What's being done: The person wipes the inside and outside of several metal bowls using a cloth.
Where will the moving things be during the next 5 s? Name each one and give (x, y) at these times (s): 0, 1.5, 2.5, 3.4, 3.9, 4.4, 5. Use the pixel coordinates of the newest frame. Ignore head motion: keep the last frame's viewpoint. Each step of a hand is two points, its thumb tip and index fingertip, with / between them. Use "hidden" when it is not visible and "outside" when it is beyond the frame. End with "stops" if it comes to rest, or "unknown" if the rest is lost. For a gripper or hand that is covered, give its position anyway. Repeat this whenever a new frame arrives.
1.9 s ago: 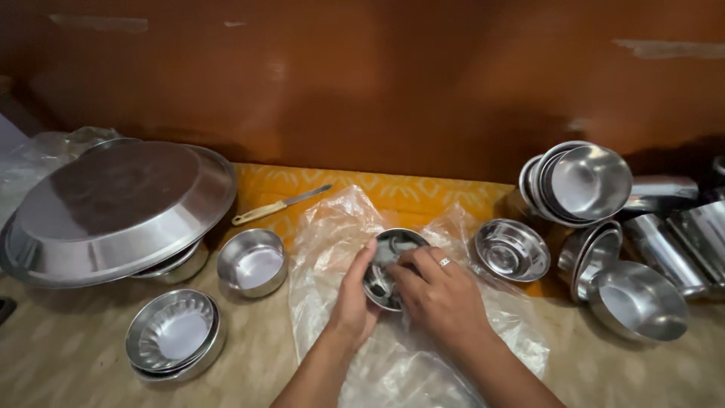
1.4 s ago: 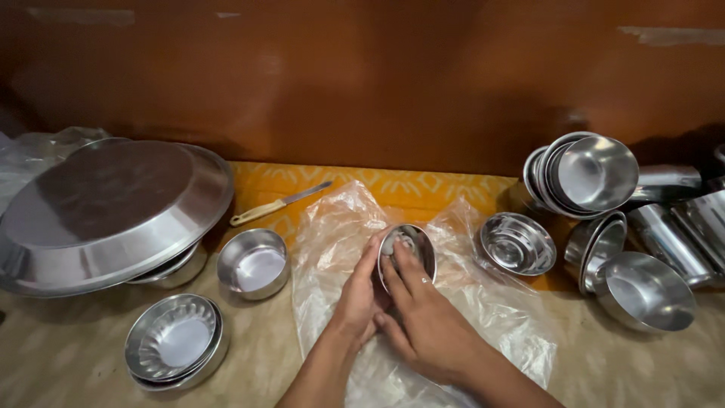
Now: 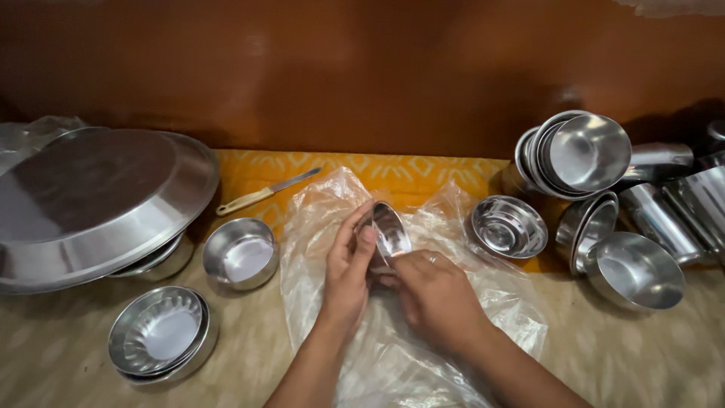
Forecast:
small steel bowl: (385, 236) (403, 240) (406, 240) (403, 258) (378, 259) (389, 259) (392, 258)
grey cloth: hidden (446, 268) (451, 250) (460, 215) (370, 235) (407, 250) (378, 234)
left hand: (365, 231)/(371, 207) (425, 285)/(412, 221) (416, 279)/(383, 205) (384, 245)/(389, 249) (350, 235)/(377, 238) (363, 244)/(377, 243) (364, 244)/(376, 241)
right hand: (398, 287)/(391, 274) (457, 251)/(413, 242) (432, 277)/(417, 248) (450, 223)/(458, 205) (379, 283)/(369, 246) (370, 296)/(406, 219) (386, 297)/(373, 243)

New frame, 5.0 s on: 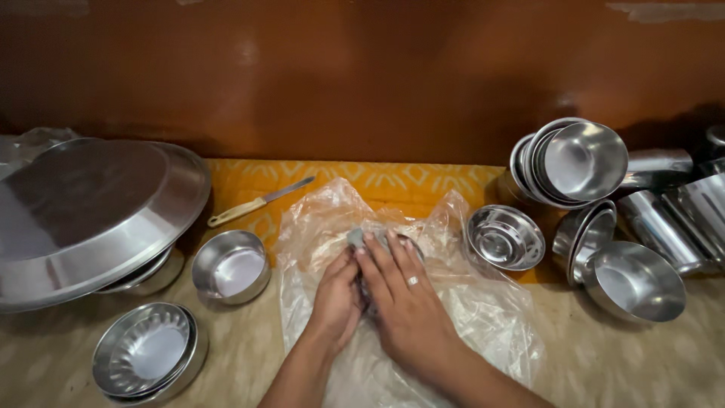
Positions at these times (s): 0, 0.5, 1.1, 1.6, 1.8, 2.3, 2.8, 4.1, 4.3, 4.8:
small steel bowl: (385, 263) (376, 260) (378, 264) (381, 250) (386, 242) (407, 251) (404, 242) (370, 247) (376, 244) (377, 248)
grey cloth: (368, 239) (386, 259) (382, 258) (405, 239) (410, 237) (365, 250) (412, 297) (368, 271) (387, 250) (399, 240)
left hand: (356, 249)/(369, 245) (354, 249)/(367, 247) (361, 251)/(374, 236) (376, 263)/(380, 244) (391, 276)/(391, 254) (400, 297)/(409, 284) (431, 312)/(408, 275) (337, 239)/(371, 239) (357, 246)/(376, 237) (356, 247)/(378, 246)
right hand: (378, 303)/(363, 249) (374, 301)/(396, 242) (367, 297)/(375, 225) (376, 302)/(394, 204) (400, 292)/(398, 206) (431, 250)/(402, 249) (428, 238)/(399, 244) (355, 307)/(371, 219) (368, 282)/(403, 200) (376, 261)/(414, 199)

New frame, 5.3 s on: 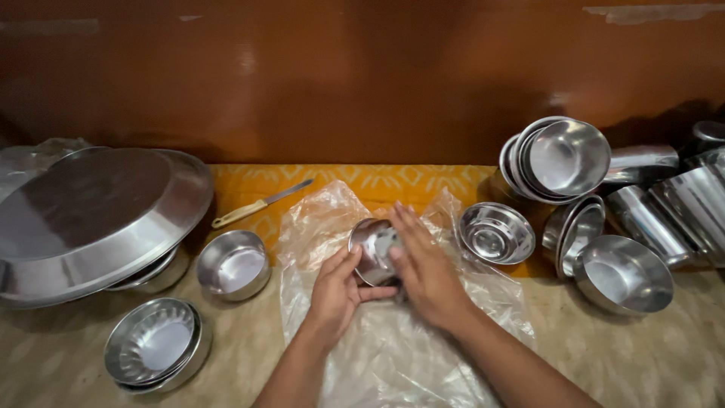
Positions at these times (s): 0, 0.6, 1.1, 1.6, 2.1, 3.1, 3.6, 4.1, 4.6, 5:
small steel bowl: (375, 250) (392, 244) (431, 210) (392, 257) (393, 265) (384, 257) (395, 256) (411, 219) (367, 260) (368, 257)
grey cloth: (389, 246) (409, 304) (390, 297) (334, 256) (367, 228) (359, 242) (388, 247) (373, 255) (377, 311) (373, 315)
left hand: (354, 247)/(375, 242) (347, 241)/(375, 242) (391, 283)/(386, 260) (310, 230)/(313, 224) (380, 258)/(388, 233) (357, 239)/(366, 222) (413, 277)/(423, 261) (331, 238)/(367, 219) (283, 245)/(362, 232) (281, 248)/(365, 232)
right hand: (392, 252)/(394, 210) (423, 232)/(398, 232) (456, 210)/(445, 193) (394, 268)/(405, 220) (385, 306)/(377, 286) (402, 296)/(393, 294) (408, 288)/(394, 274) (418, 265)/(398, 251) (371, 305)/(345, 264) (386, 295)/(351, 258)

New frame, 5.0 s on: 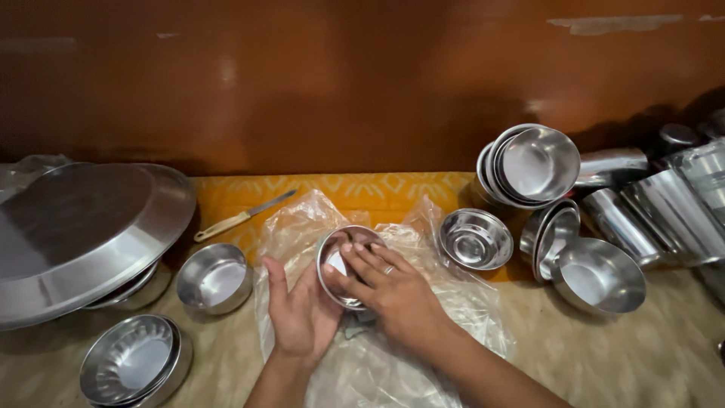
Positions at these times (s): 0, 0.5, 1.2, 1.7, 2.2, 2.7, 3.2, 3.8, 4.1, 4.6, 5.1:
small steel bowl: (351, 266) (345, 272) (351, 270) (347, 269) (347, 273) (353, 273) (354, 277) (358, 267) (351, 270) (349, 270) (379, 281)
grey cloth: (357, 325) hidden hidden (335, 257) (356, 264) (340, 287) (356, 280) (350, 270) (348, 282) (356, 278) (382, 295)
left hand: (263, 260)/(348, 242) (293, 263)/(342, 240) (316, 260)/(340, 247) (308, 249)/(338, 244) (308, 243)/(346, 249) (316, 244)/(348, 253) (323, 248)/(349, 246) (321, 245)/(345, 243) (311, 244)/(347, 246) (304, 243)/(341, 242) (346, 263)/(339, 238)
right hand: (370, 304)/(334, 268) (365, 313)/(323, 275) (362, 287)/(361, 248) (344, 313)/(327, 281) (337, 333)/(351, 281) (330, 353)/(328, 280) (326, 347)/(364, 279) (335, 343)/(335, 272) (357, 329)/(346, 291) (359, 277)/(383, 210) (400, 238)/(357, 255)

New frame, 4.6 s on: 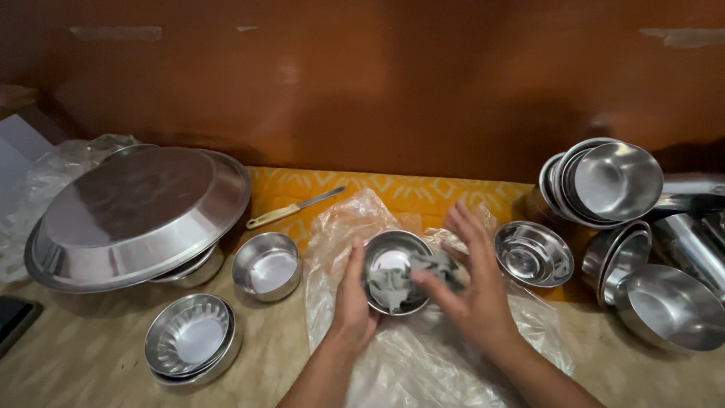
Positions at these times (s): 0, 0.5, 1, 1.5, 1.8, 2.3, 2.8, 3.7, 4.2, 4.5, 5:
small steel bowl: (397, 272) (429, 286) (419, 258) (447, 273) (438, 267) (428, 279) (436, 273) (442, 275) (437, 275) (439, 274) (442, 282)
grey cloth: (410, 281) (431, 300) (469, 276) (493, 287) (474, 256) (435, 277) (433, 289) (392, 268) (453, 304) (386, 289) (454, 304)
left hand: (355, 242)/(390, 243) (405, 265)/(397, 240) (447, 314)/(459, 286) (463, 328)/(473, 315) (489, 317)/(473, 287) (517, 354)/(453, 297) (444, 323)/(426, 284) (369, 251)/(362, 242) (457, 338)/(454, 307) (427, 314)/(414, 281) (447, 331)/(451, 312)
right hand: (412, 280)/(442, 215) (453, 244)/(408, 258) (467, 243)/(425, 259) (510, 230)/(436, 247) (492, 228)/(439, 251) (454, 237)/(424, 261) (461, 242)/(425, 255) (474, 234)/(431, 247) (471, 232)/(432, 254) (468, 239)/(430, 251) (465, 240)/(436, 257)

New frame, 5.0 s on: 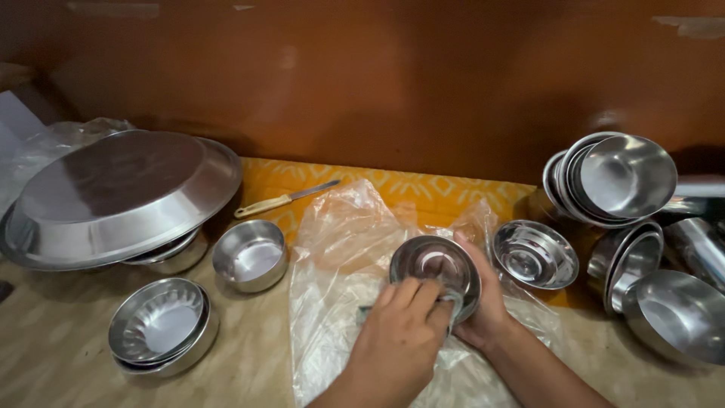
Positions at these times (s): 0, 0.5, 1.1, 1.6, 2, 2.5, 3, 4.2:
small steel bowl: (435, 280) (434, 282) (446, 268) (442, 274) (425, 273) (424, 265) (427, 265) (423, 271)
grey cloth: (446, 303) (446, 314) (377, 270) (349, 295) (349, 300) (389, 294) (371, 297) (351, 290)
left hand: (438, 332)/(443, 311) (433, 335)/(441, 316) (372, 265)/(372, 235) (445, 309)/(428, 282) (458, 329)/(432, 304) (378, 255)/(375, 238) (480, 378)/(453, 292) (469, 329)/(414, 252)
right hand: (463, 235)/(431, 252) (458, 241)/(425, 256) (478, 233)/(437, 237) (472, 236)/(434, 241) (457, 239)/(425, 246) (461, 230)/(416, 242) (463, 231)/(418, 248) (447, 242)/(413, 251)

